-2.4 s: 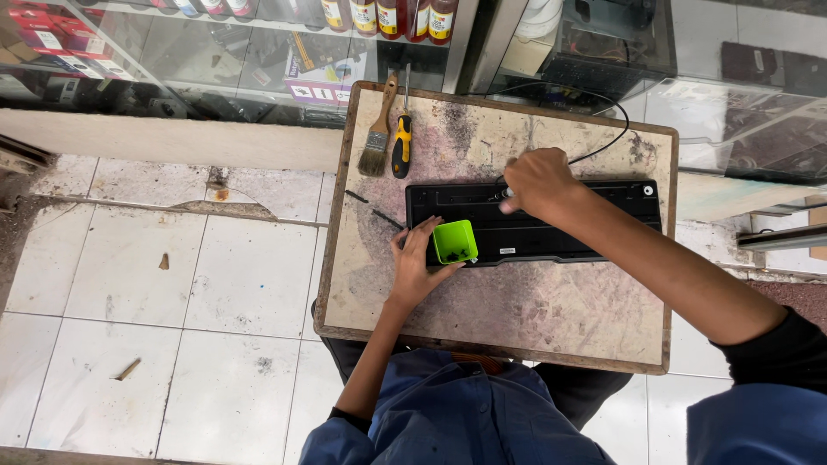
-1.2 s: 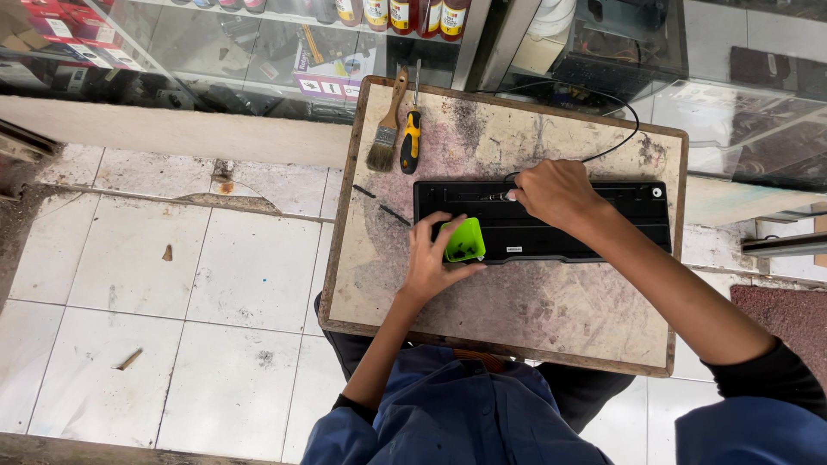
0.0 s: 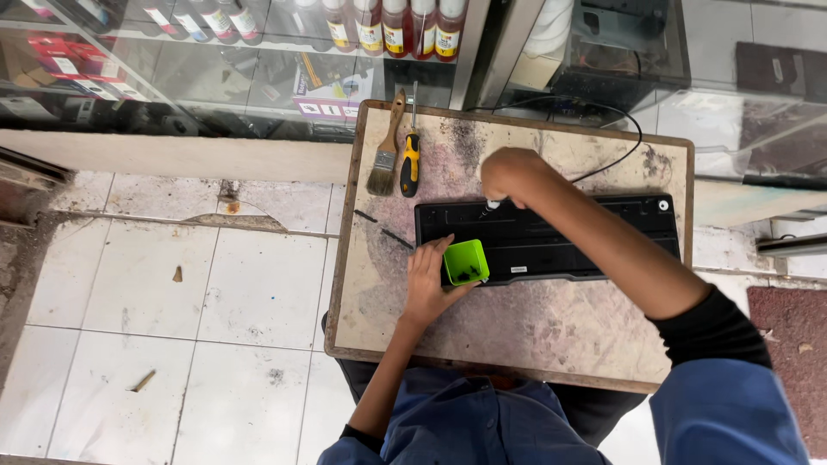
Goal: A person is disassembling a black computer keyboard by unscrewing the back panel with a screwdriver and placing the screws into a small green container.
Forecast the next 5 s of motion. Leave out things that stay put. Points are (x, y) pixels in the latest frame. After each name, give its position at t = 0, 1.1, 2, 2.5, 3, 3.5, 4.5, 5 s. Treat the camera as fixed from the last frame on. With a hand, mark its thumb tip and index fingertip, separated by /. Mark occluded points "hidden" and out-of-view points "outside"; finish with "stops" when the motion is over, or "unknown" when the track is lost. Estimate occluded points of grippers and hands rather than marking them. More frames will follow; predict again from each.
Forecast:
silver and black precision screwdriver: (494, 203) (494, 211) (499, 211) (517, 233) (514, 240) (488, 218) hidden hidden
left hand: (478, 281)/(452, 235) (478, 280)/(452, 238) (478, 283)/(452, 238) (463, 267)/(443, 230) (476, 265)/(471, 251) (483, 282)/(455, 236) stops
right hand: (504, 201)/(512, 202) (494, 211)/(513, 204) (508, 210)/(503, 193) (536, 245)/(534, 230) (528, 252)/(529, 236) (497, 218)/(499, 209) (465, 205)/(481, 205) (462, 204)/(477, 210)

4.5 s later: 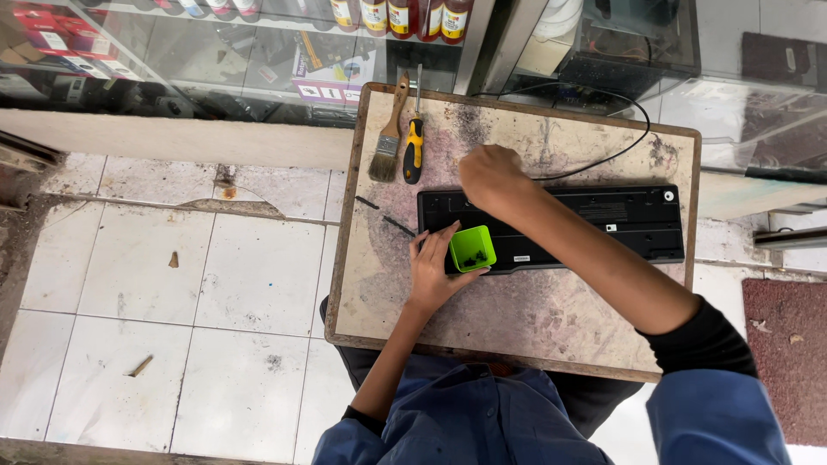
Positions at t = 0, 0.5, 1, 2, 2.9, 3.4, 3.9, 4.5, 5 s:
small green plastic container: (472, 248) (471, 248) (472, 249) (472, 248) (472, 248) (472, 248) (420, 237) (399, 248) (399, 251)
silver and black precision screwdriver: hidden hidden (478, 200) (513, 190) (535, 199) (557, 193) (530, 212) (470, 236) hidden
left hand: (488, 268)/(459, 223) (487, 268)/(459, 224) (489, 268)/(461, 223) (454, 209)/(460, 195) (471, 203)/(468, 193) (474, 233)/(470, 232) (429, 261)/(409, 221) (402, 275)/(399, 227) (412, 274)/(402, 229)
right hand: (467, 193)/(483, 193) (465, 191)/(480, 197) (481, 196)/(477, 181) (522, 199)/(514, 179) (555, 215)/(546, 199) (571, 207)/(564, 191) (543, 225)/(537, 209) (480, 239)/(481, 235) (427, 221)/(444, 231)

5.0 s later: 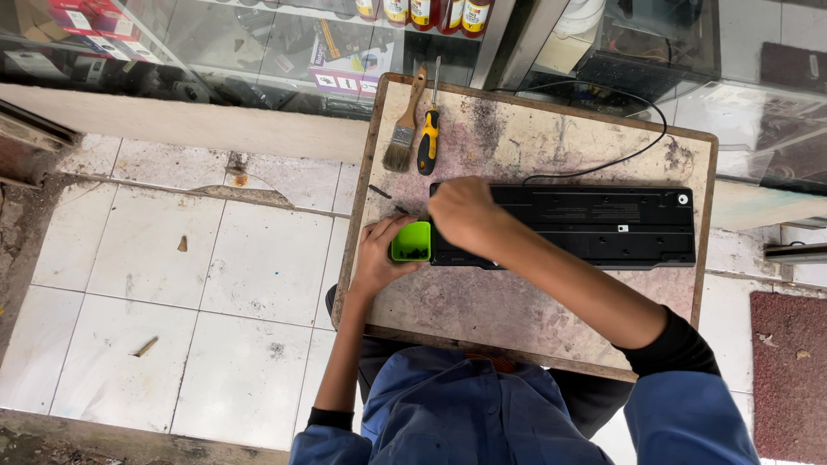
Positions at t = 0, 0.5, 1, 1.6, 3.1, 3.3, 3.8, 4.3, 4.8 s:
left hand: (423, 265)/(415, 220) (425, 263)/(415, 219) (423, 264)/(412, 221) (428, 239)/(420, 210) (440, 265)/(411, 215) stops
right hand: (440, 213)/(456, 224) (427, 238)/(447, 216) (441, 237)/(430, 228) (457, 220)/(446, 201) (473, 196)/(482, 196) (472, 204)/(481, 202) (439, 184)/(461, 171) (458, 183)/(457, 180) (456, 173)/(468, 187)

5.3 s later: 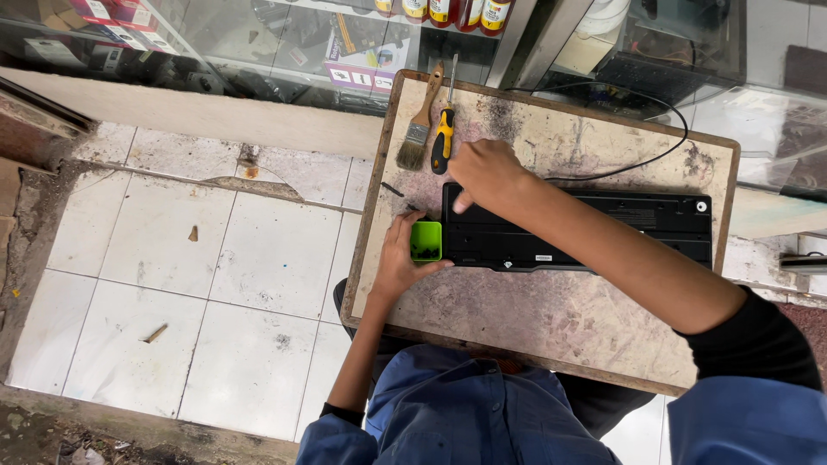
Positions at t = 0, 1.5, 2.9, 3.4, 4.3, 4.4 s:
silver and black precision screwdriver: hidden hidden (469, 221) (481, 248) (497, 248) (501, 248)
left hand: (451, 264)/(424, 215) (449, 265)/(423, 215) (438, 229)/(439, 225) (452, 266)/(419, 211) stops
right hand: (462, 202)/(468, 181) (468, 177)/(449, 173) (482, 222)/(485, 211) (491, 246)/(493, 242) (517, 228)/(520, 242) (520, 230)/(524, 246)

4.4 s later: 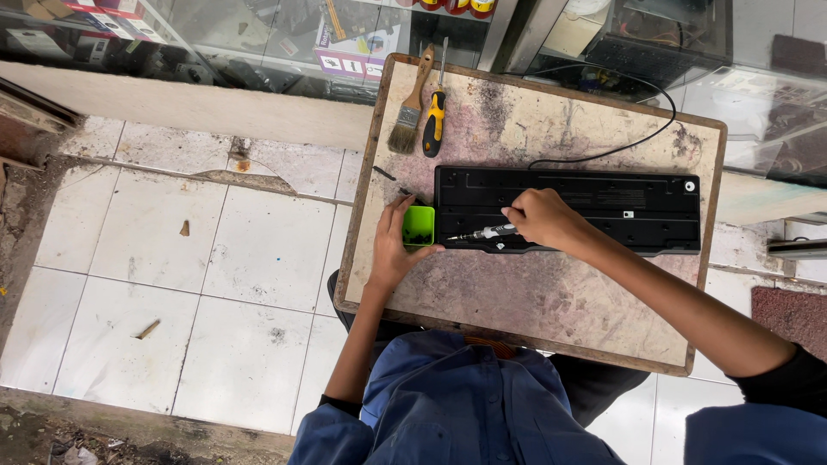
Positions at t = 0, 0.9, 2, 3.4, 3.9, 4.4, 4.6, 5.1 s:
silver and black precision screwdriver: (492, 231) (484, 239) hidden hidden hidden hidden (463, 230) hidden
right hand: (511, 213)/(515, 229) (500, 229)/(493, 231) (458, 222)/(455, 229) (448, 244)/(438, 246) (441, 222)/(445, 237) (491, 230)/(485, 241) (474, 242)/(482, 236) (458, 237)/(468, 249)

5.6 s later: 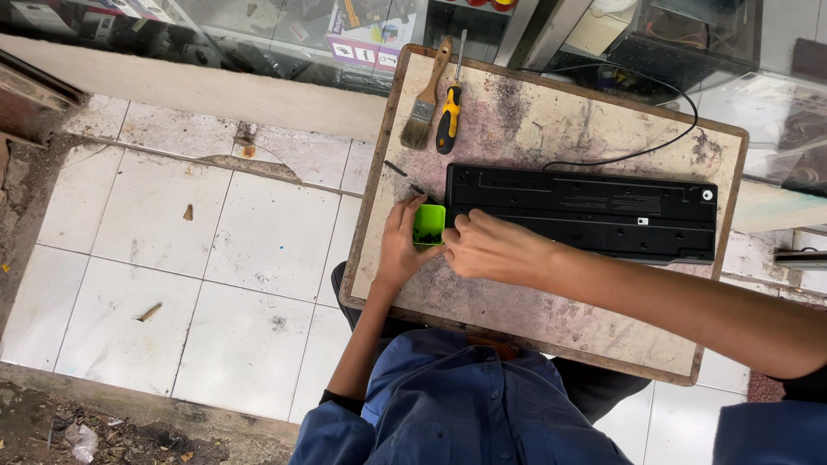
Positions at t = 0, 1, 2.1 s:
left hand: (449, 247)/(427, 194) (454, 250)/(428, 195) (455, 232)/(452, 222)
right hand: (473, 240)/(476, 253) (482, 238)/(468, 222) (498, 228)/(474, 207)

